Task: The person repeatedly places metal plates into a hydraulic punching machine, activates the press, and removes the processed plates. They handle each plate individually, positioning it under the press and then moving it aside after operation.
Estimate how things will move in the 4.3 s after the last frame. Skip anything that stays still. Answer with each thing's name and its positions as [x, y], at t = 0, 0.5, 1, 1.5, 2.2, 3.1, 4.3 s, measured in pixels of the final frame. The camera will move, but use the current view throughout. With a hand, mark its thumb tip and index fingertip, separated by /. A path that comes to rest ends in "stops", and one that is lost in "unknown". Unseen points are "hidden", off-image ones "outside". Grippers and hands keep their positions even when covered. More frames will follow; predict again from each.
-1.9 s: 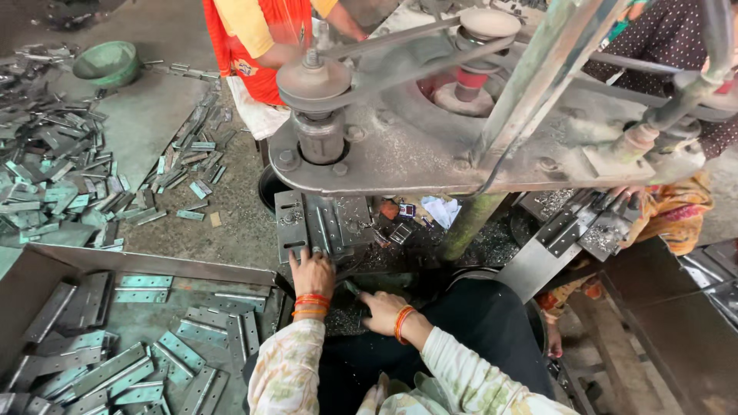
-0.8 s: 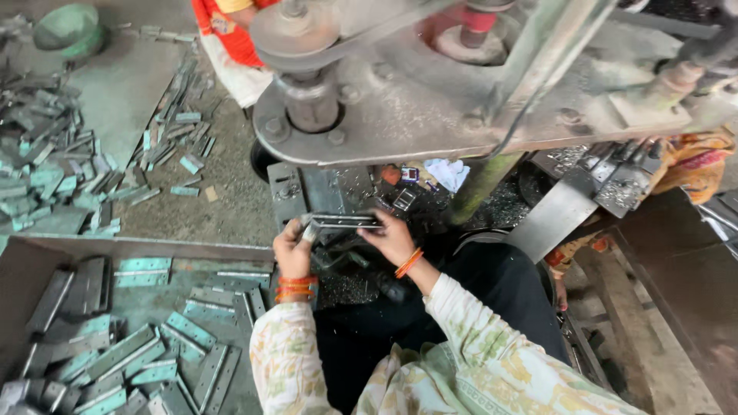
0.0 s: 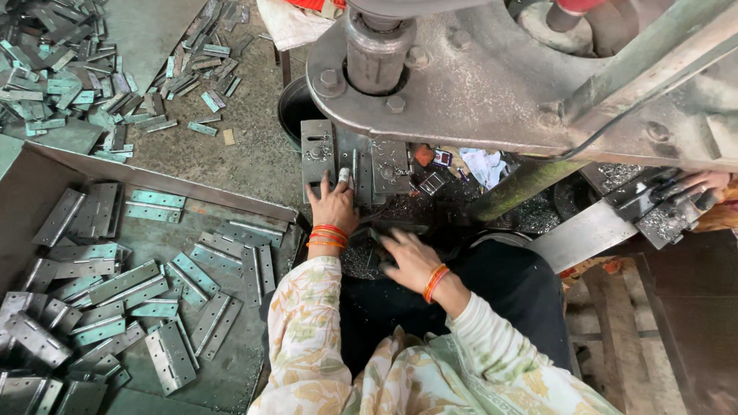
steel hinge plate: [354, 174] [356, 170] [353, 155] [354, 153] [353, 147] stops
machine lever with black grip: [385, 249] [396, 273] [395, 274] [391, 259] [385, 250] [387, 255] [388, 259]
left hand: [356, 212]/[350, 184] [357, 205]/[350, 183] [353, 188]/[346, 167] [352, 169]/[351, 157] [355, 172]/[345, 152] [353, 175]/[348, 170] [356, 175]/[347, 172]
right hand: [387, 267]/[386, 238] [395, 290]/[387, 261] [393, 294]/[390, 263] [393, 280]/[389, 253] [392, 268]/[389, 240] [392, 278]/[390, 249] [394, 283]/[392, 256]

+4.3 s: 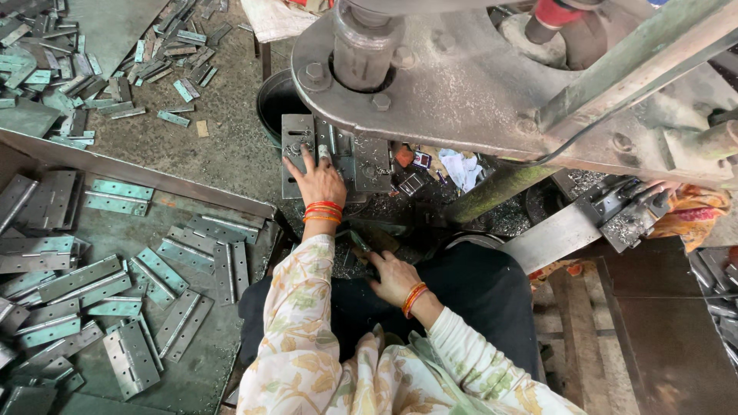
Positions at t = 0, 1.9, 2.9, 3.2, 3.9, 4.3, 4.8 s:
steel hinge plate: [231, 272] hidden [330, 177] [331, 166] [335, 163] [334, 151] [336, 146]
machine lever with black grip: [368, 257] [355, 246] [361, 249] [361, 248] [368, 259] [374, 278] [369, 250]
left hand: [336, 172]/[327, 169] [202, 258]/[179, 241] [338, 211]/[324, 195] [333, 203]/[324, 185] [331, 190]/[327, 182] [333, 176]/[329, 170] [333, 172]/[331, 166]
right hand: [371, 282]/[370, 255] [345, 268]/[348, 250] [360, 272]/[359, 247] [360, 272]/[361, 247] [369, 279]/[366, 253] [369, 290]/[367, 263] [371, 270]/[368, 242]

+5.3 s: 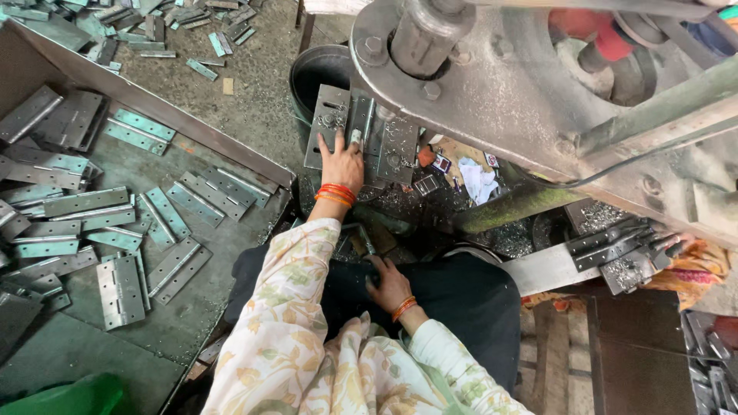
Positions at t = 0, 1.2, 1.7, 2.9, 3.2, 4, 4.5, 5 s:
steel hinge plate: [367, 124] [363, 123] [354, 158] [377, 172] [355, 160] [356, 150] [359, 138] [359, 138]
machine lever with black grip: [376, 270] [374, 246] [367, 241] [387, 265] [387, 265] [370, 261] [374, 258] [371, 240]
left hand: [359, 157]/[357, 147] [356, 154]/[353, 144] [342, 187]/[344, 170] [338, 161]/[334, 140] [351, 190]/[349, 164] [346, 185]/[344, 166] [350, 168]/[349, 154] [350, 169]/[349, 155]
right hand: [368, 283]/[370, 255] [372, 263]/[373, 235] [365, 257]/[369, 232] [399, 192]/[405, 179] [367, 206]/[364, 182] [363, 278]/[366, 250] [367, 274]/[371, 249] [371, 260]/[374, 233]

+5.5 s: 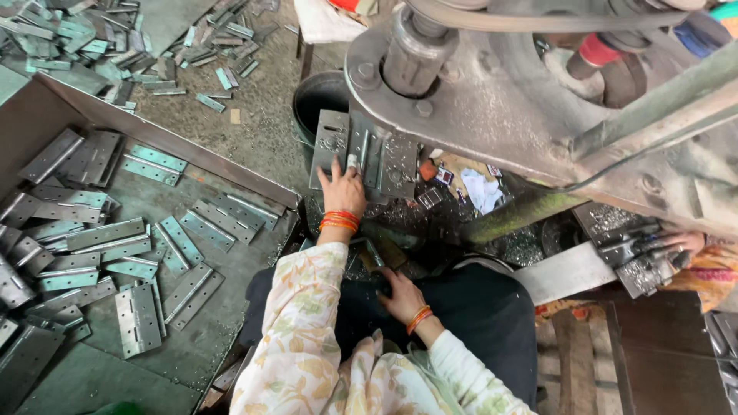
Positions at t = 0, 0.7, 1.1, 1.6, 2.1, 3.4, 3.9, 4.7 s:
steel hinge plate: [363, 156] [368, 145] [367, 142] [368, 134] hidden hidden hidden hidden
steel hinge plate: [191, 295] [191, 295] [191, 295] [191, 295] [191, 295] [208, 274] [321, 167] [363, 161]
machine lever with black grip: [383, 277] [383, 283] [383, 255] [384, 280] [389, 244] [376, 251] [373, 252] [379, 259]
left hand: [357, 183]/[356, 171] [362, 179]/[359, 169] [363, 168]/[359, 154] [363, 170]/[358, 154] [250, 220]/[246, 207] [206, 268]/[189, 253] [300, 172]/[293, 150] [353, 220]/[351, 192]
right hand: [378, 295]/[379, 266] [377, 298]/[377, 270] [382, 273]/[384, 249] [380, 294]/[381, 266] [386, 251]/[385, 232] [368, 262]/[369, 244] [366, 268]/[368, 249] [372, 282]/[371, 251]

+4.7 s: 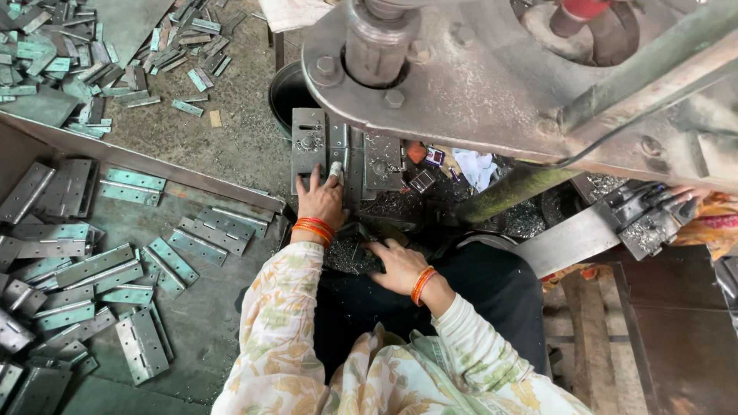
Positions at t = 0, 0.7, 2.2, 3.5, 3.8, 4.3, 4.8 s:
steel hinge plate: [345, 153] [347, 155] [348, 130] [345, 162] [345, 161] [342, 175] [378, 174]
machine lever with black grip: [375, 252] [383, 269] [388, 271] [375, 247] [374, 249] [387, 254] [400, 265]
left hand: [345, 213]/[339, 185] [350, 194]/[342, 178] [352, 172]/[350, 157] [346, 190]/[341, 189] [343, 187]/[340, 175] [333, 188]/[332, 172] [342, 171]/[338, 154]
right hand: [370, 276]/[366, 244] [382, 290]/[377, 260] [383, 288]/[379, 258] [378, 265]/[374, 239] [375, 264]/[375, 239] [375, 240]/[384, 202] [405, 185]/[410, 172]

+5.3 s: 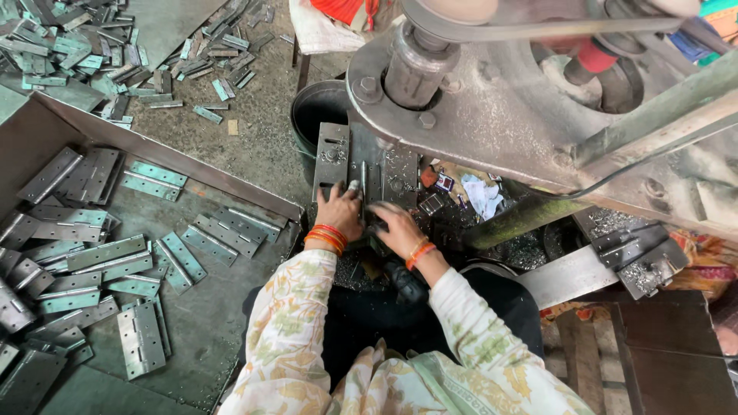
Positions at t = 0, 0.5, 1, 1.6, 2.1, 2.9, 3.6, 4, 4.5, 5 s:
steel hinge plate: [363, 188] [366, 175] [364, 177] [364, 179] [366, 163] [369, 153] [367, 152] hidden hidden hidden
steel hinge plate: [141, 340] [141, 340] [141, 340] [141, 340] [141, 340] [141, 340] [141, 340] [141, 340] [139, 326] [165, 321]
machine lever with black grip: [405, 282] [389, 285] [385, 268] [390, 285] [388, 291] [388, 291] [388, 295] [387, 262] stops
left hand: [359, 221]/[358, 197] [355, 202]/[360, 185] [359, 208]/[357, 193] [356, 204]/[356, 191] [361, 193]/[359, 180] [366, 187]/[363, 175] [364, 180]/[356, 164] [306, 183]/[297, 159] [175, 313]/[124, 300] [192, 323]/[160, 296]
right hand: [376, 228]/[368, 204] [385, 297]/[387, 271] [383, 285]/[383, 256] [385, 304]/[386, 273] [383, 309]/[382, 281] [384, 308]/[383, 279] [383, 307]/[383, 279] [383, 273]/[384, 248] [378, 269]/[380, 250] [378, 270]/[379, 251]

